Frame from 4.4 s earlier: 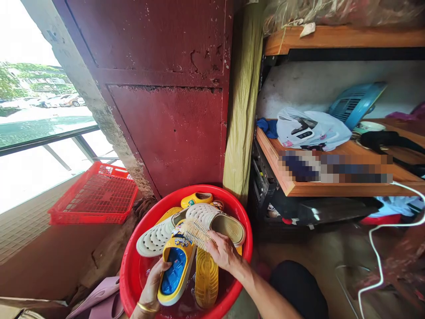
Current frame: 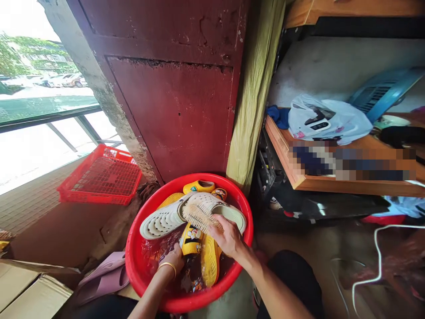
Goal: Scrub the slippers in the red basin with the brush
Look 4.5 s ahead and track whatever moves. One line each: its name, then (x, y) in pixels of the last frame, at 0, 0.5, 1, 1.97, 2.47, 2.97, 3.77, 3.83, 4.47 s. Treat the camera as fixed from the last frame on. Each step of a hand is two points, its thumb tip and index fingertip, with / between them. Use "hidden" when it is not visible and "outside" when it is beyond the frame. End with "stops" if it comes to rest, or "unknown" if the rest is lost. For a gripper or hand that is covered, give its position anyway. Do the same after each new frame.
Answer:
scrub brush with blue handle: (201, 218) (196, 240) (198, 250) (218, 228) (223, 215) (224, 215) (217, 226) (216, 225) (200, 214)
yellow slipper with blue insole: (191, 239) (191, 250) (189, 238) (189, 232) (178, 229) (197, 193) (192, 196) stops
yellow slipper with teal insole: (211, 258) (211, 258) (211, 258) (211, 258) (211, 258) (211, 258) (204, 251) (204, 248) (163, 242)
left hand: (186, 256)/(185, 251) (191, 248)/(193, 245) (181, 240)/(184, 240) (190, 238)/(188, 229) (177, 257)/(177, 237) (184, 187)/(188, 192) (205, 272)/(201, 246) (204, 268)/(201, 242) (168, 237)/(176, 229)
right hand: (211, 226)/(209, 221) (205, 246)/(206, 238) (205, 252)/(202, 247) (226, 235)/(225, 233) (231, 222)/(230, 218) (232, 222)/(230, 222) (220, 232)/(217, 224) (220, 232)/(217, 224) (207, 224)/(205, 215)

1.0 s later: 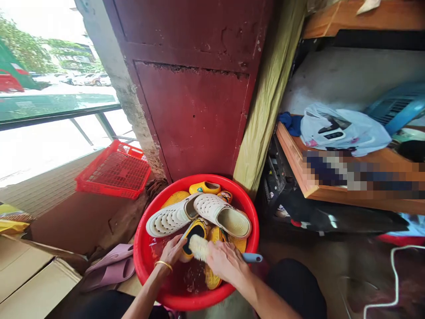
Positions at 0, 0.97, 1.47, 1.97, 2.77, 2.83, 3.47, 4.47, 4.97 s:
scrub brush with blue handle: (203, 250) (224, 230) (229, 217) (230, 217) (223, 227) (222, 226) (207, 215) (208, 213) (212, 213)
yellow slipper with blue insole: (193, 237) (193, 231) (184, 227) (203, 193) (198, 196) stops
yellow slipper with teal insole: (214, 268) (214, 268) (214, 268) (214, 268) (214, 253) (213, 249) (174, 238) (174, 219) (175, 222)
left hand: (187, 239)/(189, 238) (195, 237)/(193, 228) (183, 255)/(184, 235) (193, 187)/(196, 191) (208, 273)/(205, 246) (208, 269)/(206, 243) (176, 234)/(182, 227) (193, 228)/(197, 214) (191, 231)/(197, 216)
right hand: (210, 253)/(207, 247) (232, 238)/(230, 236) (237, 225)/(236, 221) (238, 225)/(236, 224) (226, 234)/(223, 226) (225, 234)/(223, 226) (213, 224)/(212, 216) (215, 222)/(214, 215) (218, 223)/(219, 215)

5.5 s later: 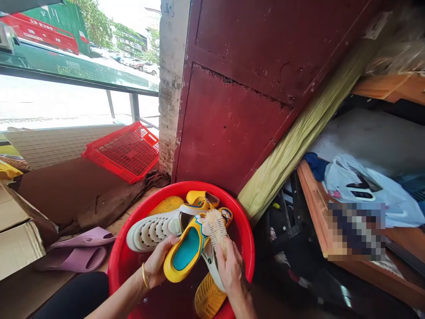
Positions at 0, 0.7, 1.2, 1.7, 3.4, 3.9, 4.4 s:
scrub brush with blue handle: (216, 229) (208, 236) (226, 232) (234, 233) (204, 267) stops
yellow slipper with teal insole: (188, 248) (186, 253) (187, 249) (188, 245) (179, 266) (181, 267) (183, 271)
left hand: (182, 241)/(192, 242) (190, 243)/(196, 248) unknown
right hand: (224, 250)/(223, 240) (218, 251)/(217, 243) (225, 253)/(225, 242) (234, 252)/(235, 240) (212, 280)/(209, 270) unknown

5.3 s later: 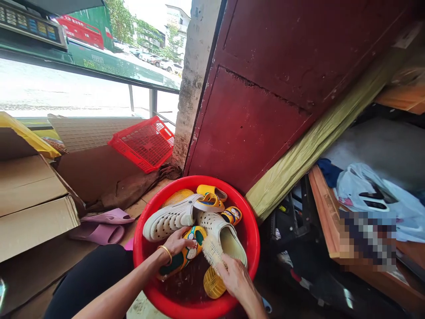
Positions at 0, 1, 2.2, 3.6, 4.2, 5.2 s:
scrub brush with blue handle: (214, 253) (210, 251) (222, 229) (222, 235) (243, 219) (236, 222)
yellow slipper with teal insole: (185, 249) (185, 258) (194, 233) hidden (181, 198) (181, 198)
white perforated clog: (224, 238) (224, 238) (224, 238) (224, 238) (229, 234) (207, 251)
left hand: (193, 241)/(196, 230) (197, 274)/(196, 246) (194, 214)/(192, 220) unknown
right hand: (219, 259)/(216, 264) (213, 261)/(209, 255) (223, 239)/(221, 234) (215, 248)/(220, 226) (238, 235)/(238, 224) (230, 233)/(231, 229)

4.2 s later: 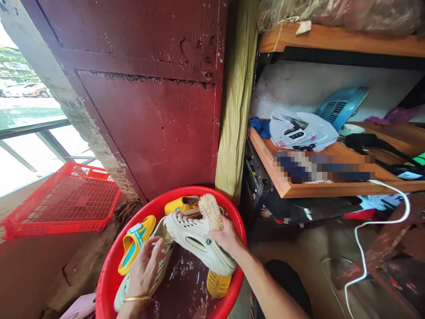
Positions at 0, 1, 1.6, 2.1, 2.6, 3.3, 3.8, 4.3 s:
scrub brush with blue handle: (212, 214) (209, 219) (210, 222) (214, 237) (212, 233) (209, 226) (212, 229) hidden
white perforated clog: (199, 241) (186, 271) (186, 264) (186, 257) (186, 252) (185, 260) (188, 263) (184, 265)
left hand: (162, 241)/(162, 239) (185, 270)/(187, 262) (177, 292)/(173, 263) unknown
right hand: (213, 232)/(210, 221) (207, 234)/(208, 229) (218, 237)/(217, 219) (224, 250)/(215, 234) unknown

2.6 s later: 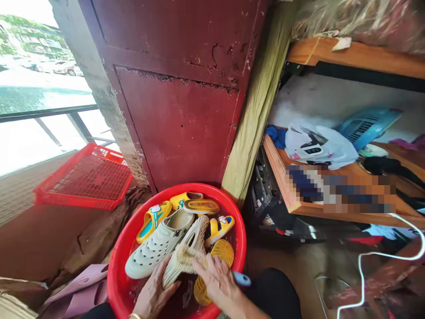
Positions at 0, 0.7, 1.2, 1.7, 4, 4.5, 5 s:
scrub brush with blue handle: (214, 234) (212, 227) (214, 230) hidden (206, 240) (190, 257) (195, 247)
white perforated clog: (188, 247) (187, 255) (189, 258) (186, 259) (186, 259) (184, 257) (189, 262)
left hand: (175, 282)/(171, 259) (168, 287)/(171, 258) (177, 294)/(179, 261) (180, 290)/(171, 260) (181, 279)/(179, 281) (177, 289)/(172, 273) (183, 304)/(182, 275)

